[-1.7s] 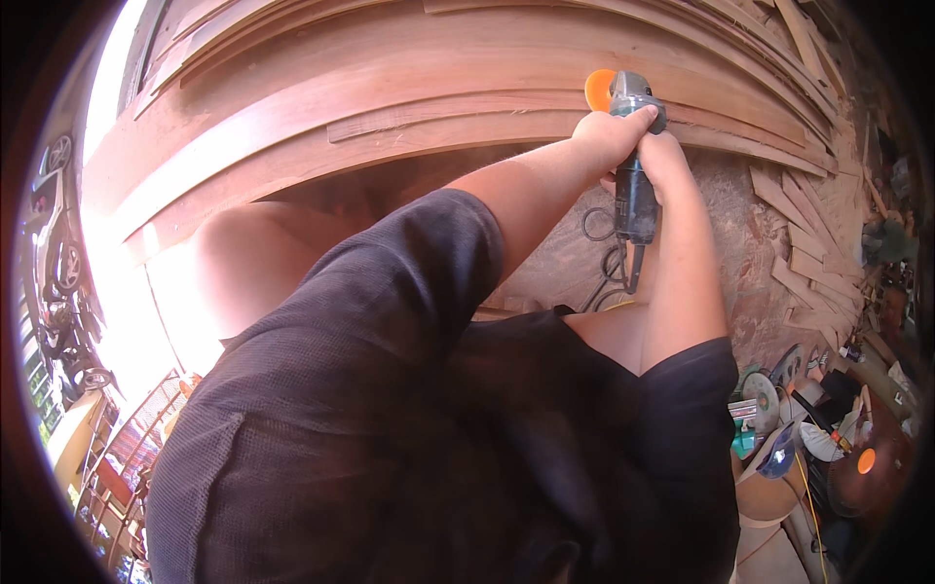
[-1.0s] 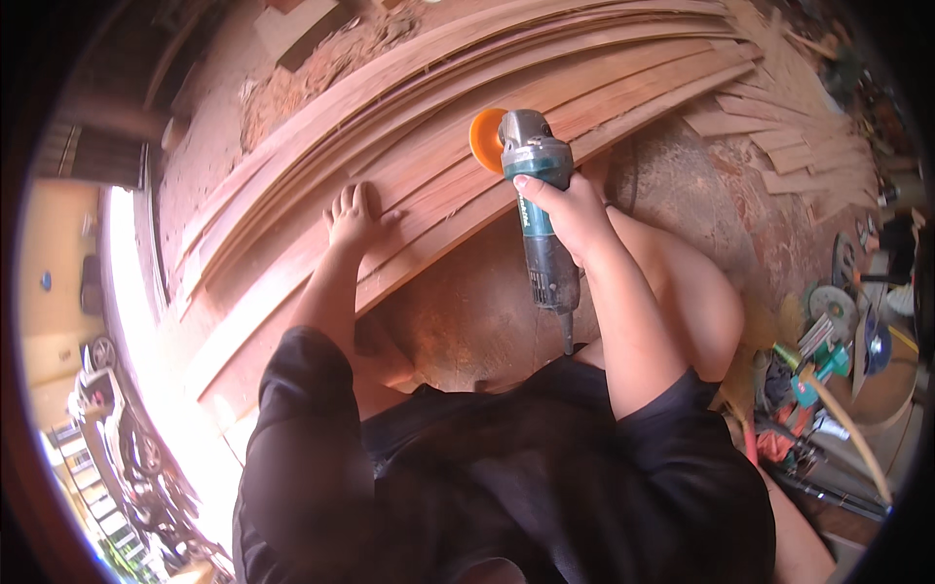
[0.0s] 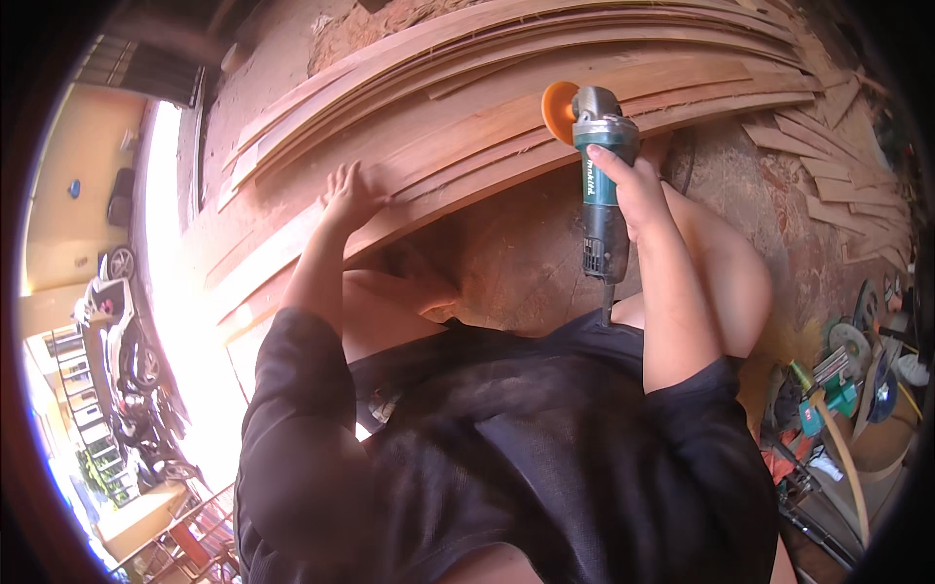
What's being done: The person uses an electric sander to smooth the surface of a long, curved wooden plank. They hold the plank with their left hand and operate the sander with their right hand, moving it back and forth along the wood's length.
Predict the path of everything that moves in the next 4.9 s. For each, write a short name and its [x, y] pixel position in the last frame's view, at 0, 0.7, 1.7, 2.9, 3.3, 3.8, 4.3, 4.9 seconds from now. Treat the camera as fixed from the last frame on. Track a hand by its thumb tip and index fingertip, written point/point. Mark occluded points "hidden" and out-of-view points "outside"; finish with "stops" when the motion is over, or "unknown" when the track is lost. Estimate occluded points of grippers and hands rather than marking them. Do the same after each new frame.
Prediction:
teal angle grinder with orange sanding disc: [603, 178] [599, 179] [554, 171] [508, 179] [438, 204] [588, 150] [686, 173] [687, 196]
long narrow curved wooden plank: [431, 153] [438, 165] [545, 70] stops
shorter reddish plank with frayed edge: [541, 143] [541, 143] [541, 143] [541, 143] [541, 143] [541, 143] [586, 120] [610, 143]
left hand: [389, 202]/[358, 163] [445, 187]/[427, 158] [529, 134]/[544, 163] [479, 136]/[496, 158] [410, 179]/[445, 192] [581, 125]/[573, 159] [470, 178]/[441, 147] [474, 226]/[449, 184]
right hand: [589, 148]/[587, 150] [589, 150]/[588, 152] [517, 157]/[542, 162] [478, 154]/[498, 165] [416, 195]/[439, 186] [570, 132]/[583, 135] [699, 144]/[675, 147] [712, 173]/[686, 165]

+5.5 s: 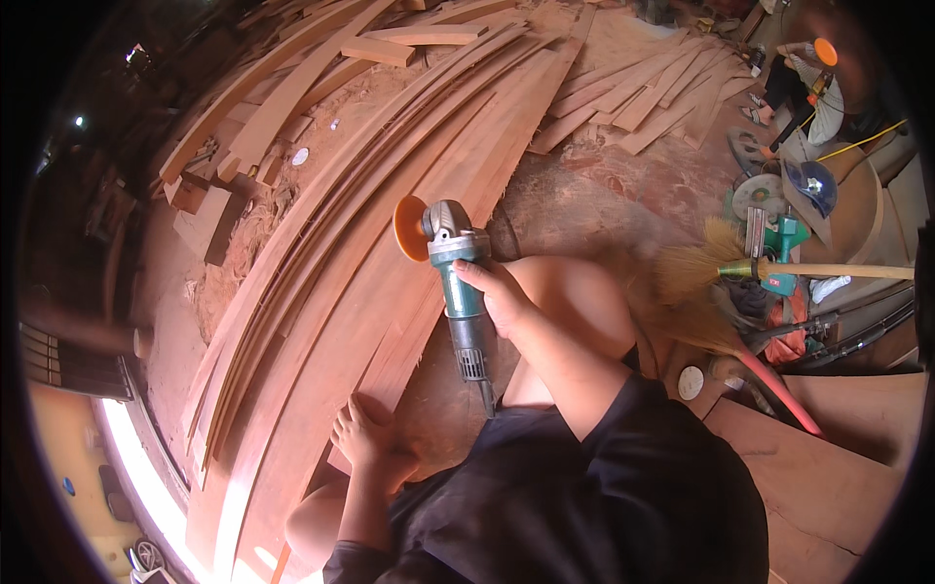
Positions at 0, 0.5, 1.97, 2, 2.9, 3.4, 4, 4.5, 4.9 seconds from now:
teal angle grinder with orange sanding disc: [460, 285] [482, 271] [490, 268] [494, 260] [556, 222] [532, 216] [517, 226] [515, 235] [494, 248]
long narrow curved wooden plank: [333, 277] [333, 277] [333, 277] [333, 277] [333, 277] [333, 277] [333, 277] [311, 313] [348, 329]
shorter reddish plank with frayed edge: [427, 292] [458, 319] stops
wide tapered wooden plank: [365, 299] [359, 310] [359, 274] [365, 261] [450, 234] [300, 413] [293, 376] [328, 337] [328, 337]
left hand: [374, 408]/[350, 396] [330, 404]/[302, 385] [376, 368]/[345, 325] [375, 370]/[342, 325] [398, 395]/[373, 350] [383, 362]/[364, 323] [403, 379]/[385, 351] [312, 369]/[278, 358] [347, 398]/[319, 385]
right hand: [457, 261]/[448, 263] [484, 243]/[471, 252] [502, 233]/[481, 252] [504, 230]/[483, 252] [596, 191]/[544, 201] [559, 197]/[509, 209] [540, 192]/[495, 211] [541, 188]/[494, 213] [522, 196]/[475, 224]

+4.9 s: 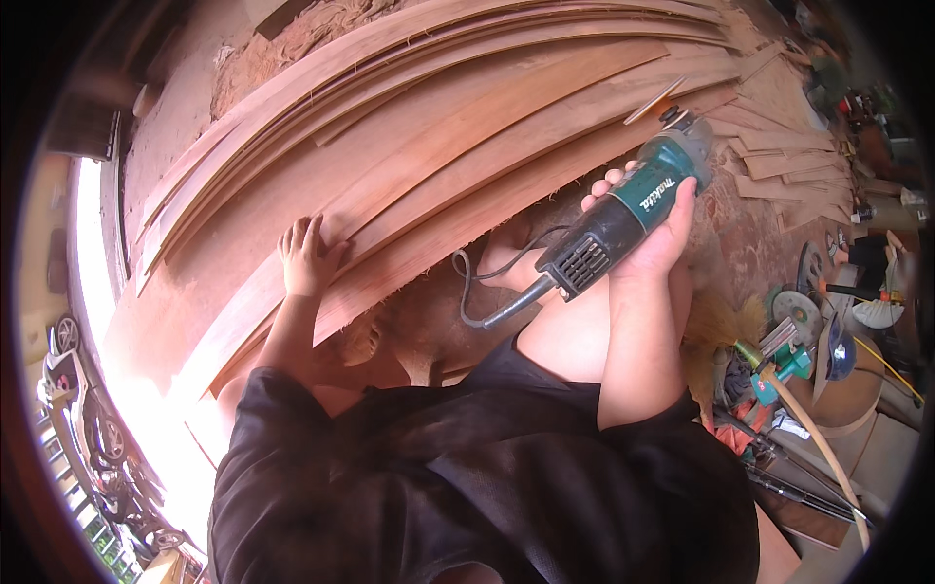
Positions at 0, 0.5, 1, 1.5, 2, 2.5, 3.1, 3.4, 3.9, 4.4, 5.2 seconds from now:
teal angle grinder with orange sanding disc: [636, 204] [634, 208] [456, 205] [333, 287] [463, 210] [300, 299] [427, 237] [329, 293] [475, 219] [311, 280] [455, 201]
long narrow curved wooden plank: [394, 175] [376, 197] [353, 215] stops
left hand: [344, 245]/[320, 218] [331, 248]/[309, 218] [413, 228]/[407, 232] [299, 265]/[329, 272] [449, 174]/[459, 197] [259, 285]/[293, 286] [407, 203]/[425, 223] [290, 279]/[322, 283] [461, 184]/[469, 213] [273, 267]/[305, 272] [440, 162]/[448, 192]
right hand: [698, 182]/[633, 167] [688, 182]/[629, 174] [419, 191]/[445, 187] [305, 286]/[335, 262] [433, 186]/[456, 195] [277, 301]/[299, 272] [394, 217]/[417, 218] [296, 294]/[330, 272] [448, 198]/[479, 197] [283, 277]/[308, 264] [420, 181]/[454, 187]

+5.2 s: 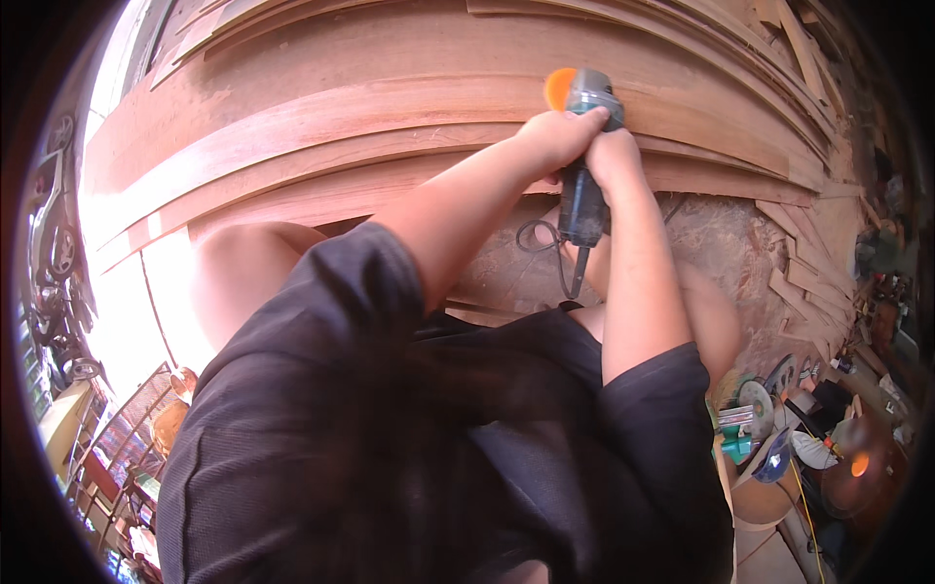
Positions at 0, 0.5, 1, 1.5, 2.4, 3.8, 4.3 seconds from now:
teal angle grinder with orange sanding disc: [587, 153] [539, 142] [624, 153] [603, 142] [568, 138] [682, 170] [552, 158]
left hand: [609, 112]/[581, 139] [527, 102]/[526, 140] [643, 116]/[618, 142] [599, 99]/[598, 143] [562, 89]/[560, 126] [707, 139]/[682, 161] [550, 117]/[549, 149]
right hand: [567, 113]/[584, 137] [519, 118]/[534, 124] [614, 119]/[616, 136] [585, 114]/[594, 126] [551, 108]/[562, 118] [681, 140]/[672, 152] [555, 141]/[567, 138]

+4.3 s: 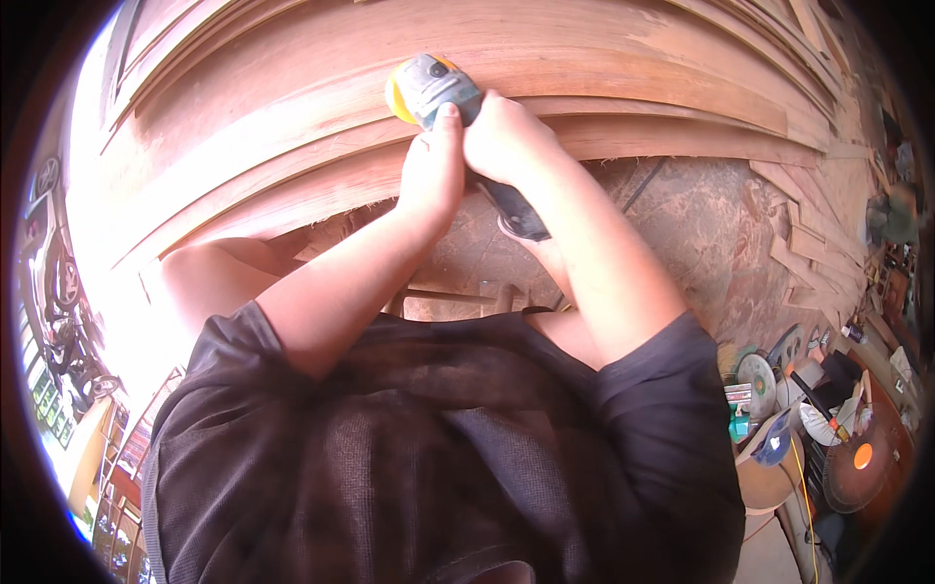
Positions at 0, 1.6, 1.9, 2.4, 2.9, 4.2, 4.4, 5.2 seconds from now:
teal angle grinder with orange sanding disc: [470, 143] [547, 142] [403, 158] [598, 150] [414, 141] [576, 131] [637, 137] [401, 120]
left hand: [451, 101]/[471, 131] [549, 101]/[546, 133] [378, 125]/[394, 134] [619, 107]/[590, 133] [376, 106]/[413, 127] [567, 90]/[567, 123] [662, 102]/[635, 126] [356, 83]/[385, 111]
right hand: [469, 124]/[493, 115] [529, 112]/[544, 126] [387, 141]/[418, 123] [597, 110]/[590, 123] [397, 125]/[426, 113] [555, 103]/[573, 116] [630, 95]/[626, 111] [355, 99]/[392, 96]

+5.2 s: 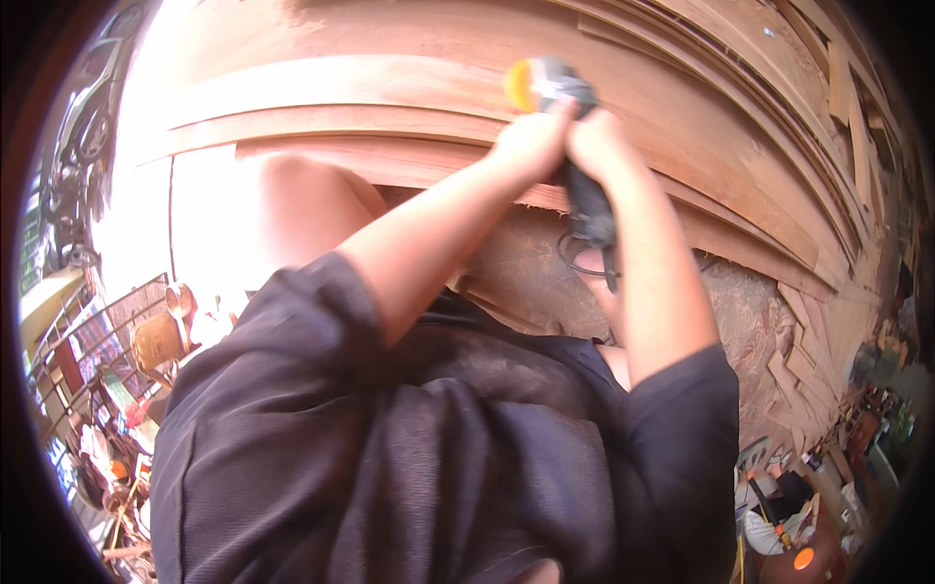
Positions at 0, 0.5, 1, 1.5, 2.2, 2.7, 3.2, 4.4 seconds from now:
teal angle grinder with orange sanding disc: [577, 146] [609, 189] [597, 202] [704, 259] [673, 240] [530, 163] [655, 218] [605, 197]
long narrow curved wooden plank: [489, 91] [489, 91] [489, 91] [591, 108] [463, 86] [448, 91] stops
left hand: [567, 98]/[557, 130] [618, 153]/[602, 178] [602, 164]/[590, 190] [598, 146]/[614, 104] [326, 96]/[352, 45] [532, 118]/[526, 141] [685, 195]/[657, 208] [626, 166]/[601, 184]
right hand: [555, 109]/[571, 122] [589, 153]/[603, 171] [577, 168]/[594, 181] [720, 234]/[709, 234] [681, 209]/[674, 212] [519, 133]/[539, 143] [650, 182]/[648, 190] [591, 162]/[602, 173]

